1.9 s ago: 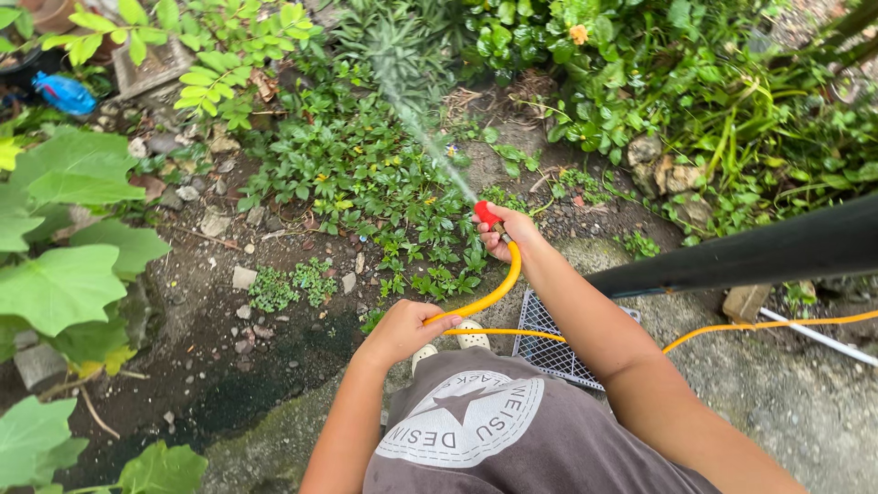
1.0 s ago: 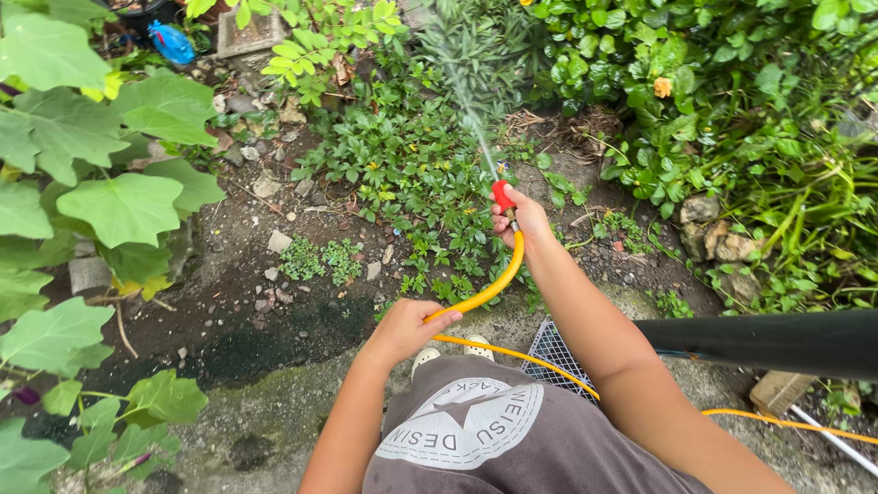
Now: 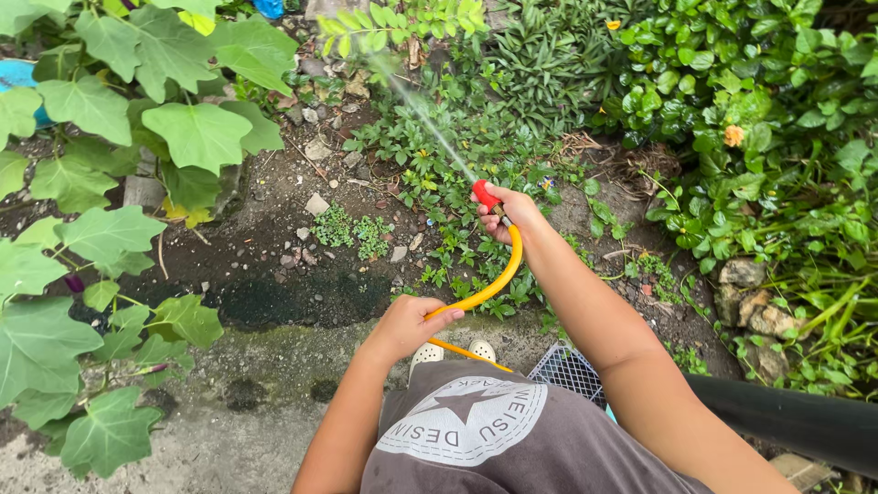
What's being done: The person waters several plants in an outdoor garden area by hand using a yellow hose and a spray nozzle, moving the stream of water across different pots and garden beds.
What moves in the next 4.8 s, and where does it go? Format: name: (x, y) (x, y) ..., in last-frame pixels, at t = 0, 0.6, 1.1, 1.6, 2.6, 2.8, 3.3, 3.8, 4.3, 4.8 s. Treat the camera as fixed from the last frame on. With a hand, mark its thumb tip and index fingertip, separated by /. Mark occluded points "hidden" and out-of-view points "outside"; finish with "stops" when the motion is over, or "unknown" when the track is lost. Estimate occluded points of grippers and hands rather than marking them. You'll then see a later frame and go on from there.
yellow hose with red spray nozzle: (514, 262) (477, 217) (488, 215) (484, 211) (486, 211) (491, 212) (497, 211) stops
left hand: (459, 318)/(451, 320) (428, 287)/(417, 299) (437, 289)/(427, 295) (433, 288)/(423, 294) (434, 287)/(424, 296) (436, 289)/(425, 296) stops
right hand: (489, 184)/(476, 198) (478, 148)/(465, 129) (456, 145)/(463, 114) (450, 142)/(456, 115) (453, 144)/(458, 116) (456, 137)/(464, 106) (460, 119)/(471, 77) (472, 108)/(487, 64) (472, 106)/(488, 60) (466, 128)/(479, 91)

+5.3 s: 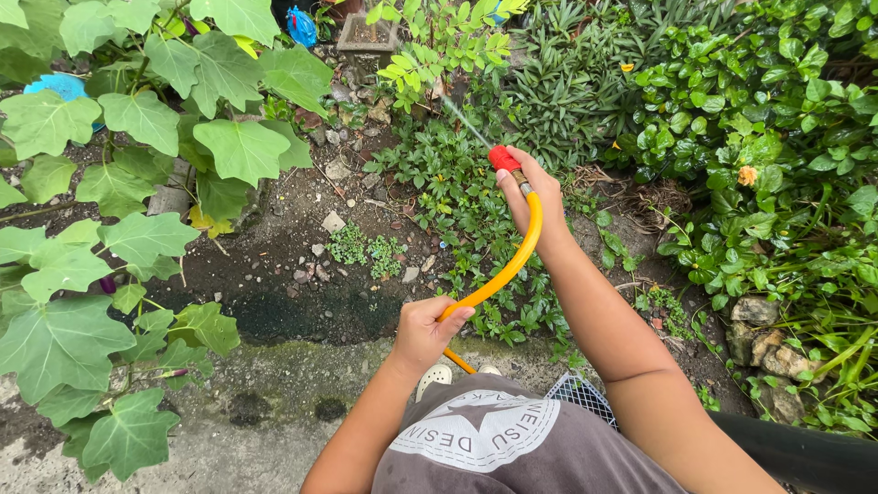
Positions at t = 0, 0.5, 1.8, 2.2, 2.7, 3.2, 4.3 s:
yellow hose with red spray nozzle: (530, 240) (525, 240) (537, 262) (521, 262) (468, 263) (434, 279) (426, 278)
left hand: (471, 312)/(456, 319) (470, 311)/(455, 318) (482, 333)/(464, 332) (478, 341)/(456, 338) (444, 346)/(429, 342) (431, 356)/(420, 347) (420, 352)/(411, 344)
right hand: (501, 174)/(509, 149) (497, 174)/(506, 149) (470, 192)/(459, 154) (438, 208)/(425, 173) (392, 220)/(382, 185) (358, 252)/(343, 223) (358, 244)/(344, 213)

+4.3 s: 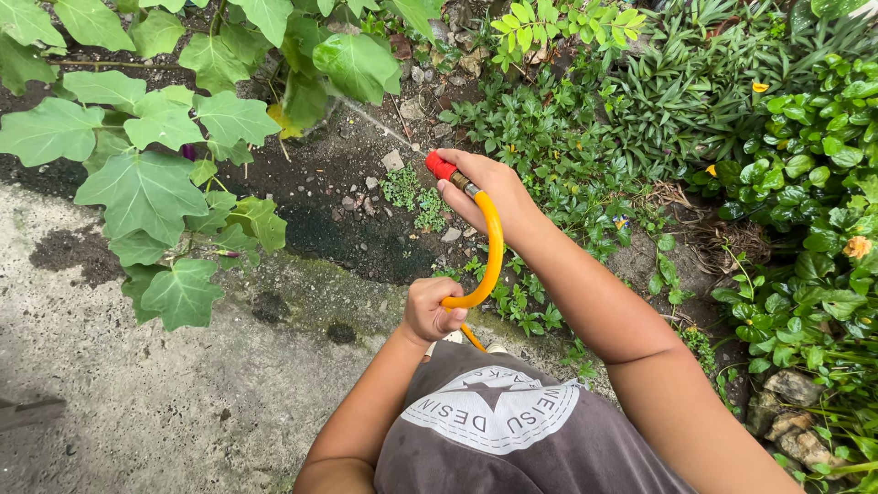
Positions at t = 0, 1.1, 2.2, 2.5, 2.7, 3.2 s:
yellow hose with red spray nozzle: (495, 242) (536, 247) (548, 252) (523, 250) (509, 247) (497, 247)
left hand: (466, 311)/(455, 300) (480, 290)/(452, 291) (483, 312)/(457, 303) (471, 309)/(448, 302) (460, 308)/(438, 305) (449, 310)/(431, 308)
right hand: (441, 186)/(437, 150) (502, 189)/(493, 175) (502, 177)/(498, 147) (474, 191)/(464, 172) (462, 193)/(457, 176) (455, 192)/(454, 171)

